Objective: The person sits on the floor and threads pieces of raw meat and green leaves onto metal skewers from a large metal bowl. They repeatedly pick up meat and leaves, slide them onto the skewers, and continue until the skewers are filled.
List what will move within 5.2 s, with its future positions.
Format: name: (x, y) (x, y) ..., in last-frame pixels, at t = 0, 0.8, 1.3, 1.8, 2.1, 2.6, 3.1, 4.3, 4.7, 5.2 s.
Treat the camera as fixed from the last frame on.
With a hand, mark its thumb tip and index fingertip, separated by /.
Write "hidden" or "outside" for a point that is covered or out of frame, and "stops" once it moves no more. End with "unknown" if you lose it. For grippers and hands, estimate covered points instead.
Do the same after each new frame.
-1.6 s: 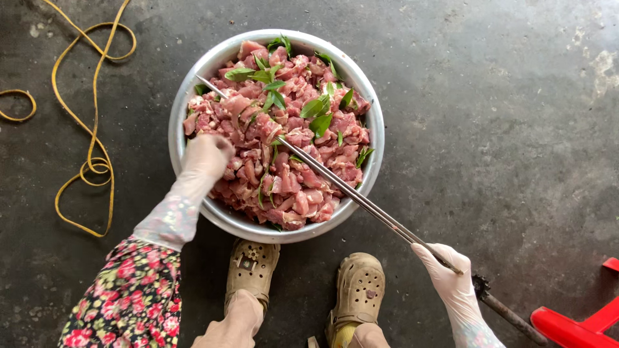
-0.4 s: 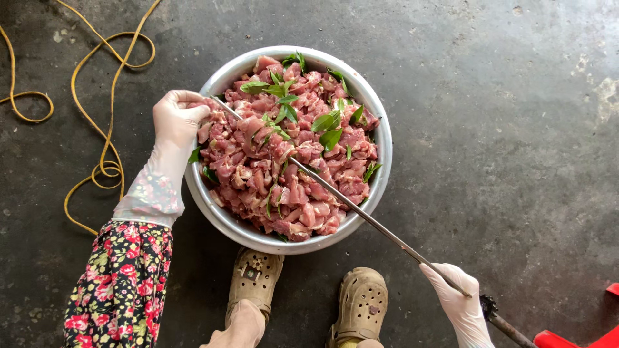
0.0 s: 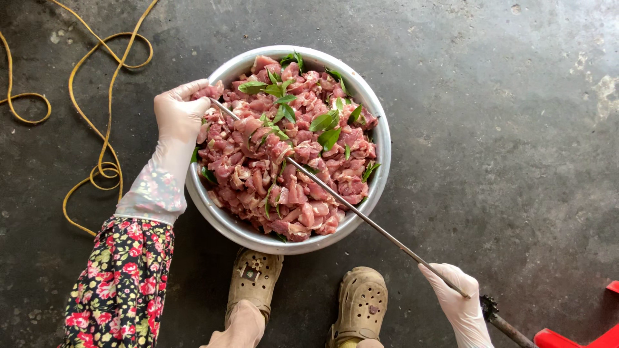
long multi-pronged metal skewer: (379, 229) (364, 221) (342, 201) (326, 168) (318, 162) (336, 173) (323, 172) (307, 174) (341, 205) (346, 209)
pink raw meat piece: (210, 92) (243, 122) (298, 162) (351, 202) (352, 209) (366, 217) (362, 221) (361, 228) (370, 232) (372, 231)
raw meat piece with a green leaf: hidden hidden hidden hidden hidden hidden (252, 191) (302, 225) (181, 108) (167, 79)
left hand: (210, 98)/(211, 81) (233, 114)/(244, 111) (286, 153)/(293, 149) (346, 187)/(354, 184) (356, 193)/(354, 188) (295, 203)/(292, 197) (250, 195)/(252, 190) (300, 224)/(301, 219) (182, 106)/(181, 97) (166, 80)/(169, 71)
right hand: (424, 273)/(426, 265) (416, 272)/(419, 267) (413, 262)/(417, 253) (397, 210)/(391, 199) (387, 217)/(384, 205) (402, 237)/(396, 229) (401, 240)/(393, 234) (398, 242)/(390, 238) (405, 247)/(398, 242) (407, 247)/(403, 239)

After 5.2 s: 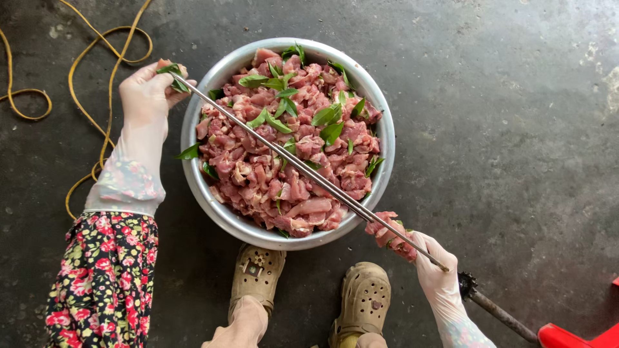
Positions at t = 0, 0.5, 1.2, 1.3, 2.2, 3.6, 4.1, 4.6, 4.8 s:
long multi-pronged metal skewer: (353, 204) (346, 206) (330, 182) (332, 183) (343, 189) (349, 198) (353, 204) (356, 210) (357, 212)
raw meat slice: hidden hidden hidden hidden (231, 154) (197, 115) (159, 79) (170, 76) (200, 89)
left hand: (171, 76)/(174, 66) (176, 85)/(183, 66) (294, 197)/(301, 190) (297, 197)/(303, 189) (224, 136)/(230, 134) (191, 113)/(196, 106) (167, 83)/(161, 74) (173, 82)/(172, 66) (204, 99)/(207, 85)

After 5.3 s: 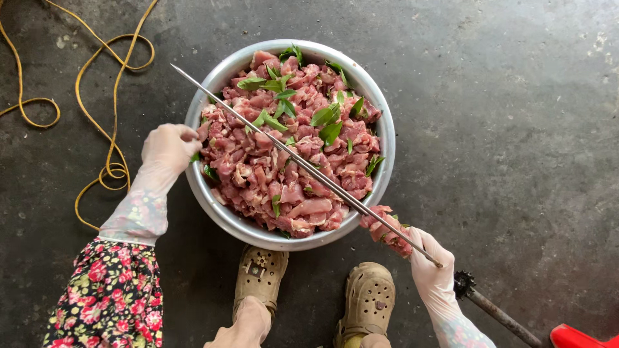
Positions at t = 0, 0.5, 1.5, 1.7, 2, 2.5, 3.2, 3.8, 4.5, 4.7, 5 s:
broad green leaf: (195, 156) (178, 124) (176, 77) (174, 74) (174, 74) (175, 74) (179, 69) (177, 75) (181, 68) (188, 78) hidden
folded raw meat piece: hidden hidden hidden hidden hidden (230, 144) (166, 85) (164, 66) (168, 67) (177, 77) (268, 138)
left hand: (201, 141)/(197, 134) (174, 124)/(172, 120) (184, 105)/(182, 97) (204, 133)/(201, 130) (204, 138)/(200, 135) (219, 147)/(225, 143) (153, 81)/(155, 77) (161, 63)/(161, 56) (171, 67)/(175, 61) (175, 77)/(182, 68) (255, 136)/(266, 121)

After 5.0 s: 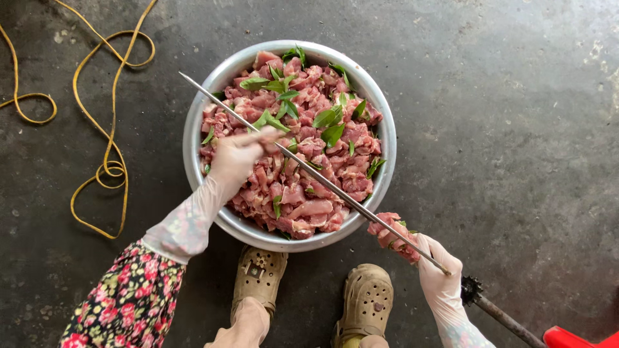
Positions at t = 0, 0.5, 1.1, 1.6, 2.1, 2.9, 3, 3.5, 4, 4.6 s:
dark pink raw meat piece: hidden hidden (201, 107) (173, 70) (201, 88) hidden hidden hidden hidden hidden
raw meat piece with a small leaf: hidden hidden hidden hidden hidden hidden hidden (228, 132) (173, 72) (170, 76)
left hand: (257, 139)/(268, 124) (229, 177)/(225, 171) (197, 106)/(199, 100) (167, 68)/(170, 57) (199, 90)/(214, 84) (254, 187)/(263, 183) (257, 180)/(263, 177) (223, 139)/(226, 130) (172, 81)/(174, 71) (169, 74)/(167, 67)

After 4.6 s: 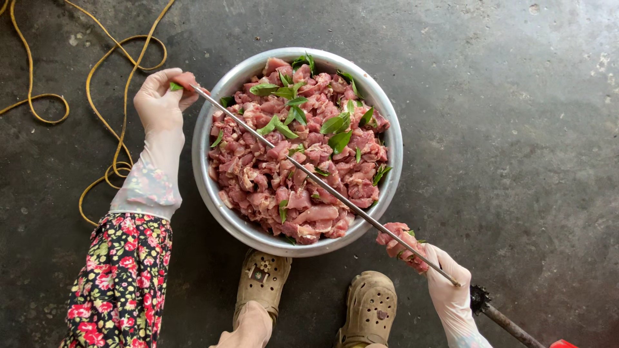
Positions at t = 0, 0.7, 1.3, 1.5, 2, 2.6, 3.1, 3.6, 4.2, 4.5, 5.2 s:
raw meat piece with a small leaf: (184, 82) (251, 119) (271, 145) (272, 146) (273, 148) (272, 150) (271, 150) (270, 154) (280, 152) (274, 153) (275, 153)
dark red raw meat chunk: hidden hidden hidden (241, 154) (184, 97) (184, 92) (186, 92) (187, 86) (274, 145) hidden hidden
left hand: (182, 80)/(181, 73) (249, 116)/(255, 112) (246, 182)/(248, 179) (235, 156)/(237, 152) (184, 98)/(181, 85) (177, 90)/(183, 86) (183, 95)/(184, 84) (183, 89)/(183, 77) (264, 159)/(272, 135) (230, 209)/(231, 204) (203, 136)/(208, 128)

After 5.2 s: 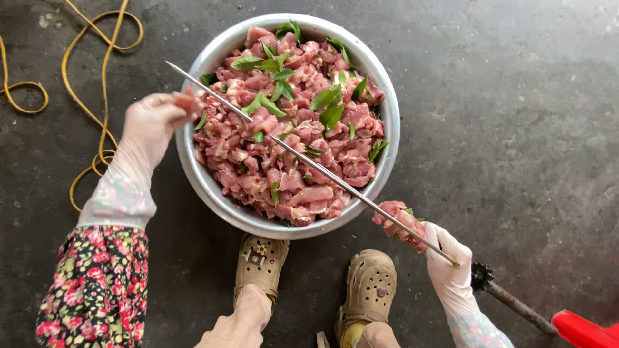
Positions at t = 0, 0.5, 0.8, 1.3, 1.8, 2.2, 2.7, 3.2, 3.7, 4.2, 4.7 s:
long multi-pronged metal skewer: (362, 197) (366, 199) (366, 201) (366, 201) (363, 194) (352, 188) (346, 186) (346, 184) (345, 184) (351, 187) (366, 196)
small pink raw meat piece: (190, 103) (158, 72) (158, 67) (165, 64) (251, 105) (254, 116) (250, 116) (251, 115) (252, 116) (253, 116) (258, 125)
raw meat piece with a narrow leaf: hidden hidden hidden hidden hidden (278, 195) (278, 195) (285, 193) (292, 191) (267, 163) (163, 65)
left hand: (184, 114)/(189, 105) (155, 71)/(152, 59) (160, 70)/(152, 54) (163, 68)/(165, 56) (240, 113)/(247, 97) (274, 193)/(268, 184) (276, 183)/(271, 180) (298, 189)/(299, 182) (290, 201)/(295, 182) (262, 166)/(268, 155) (164, 73)/(164, 66)

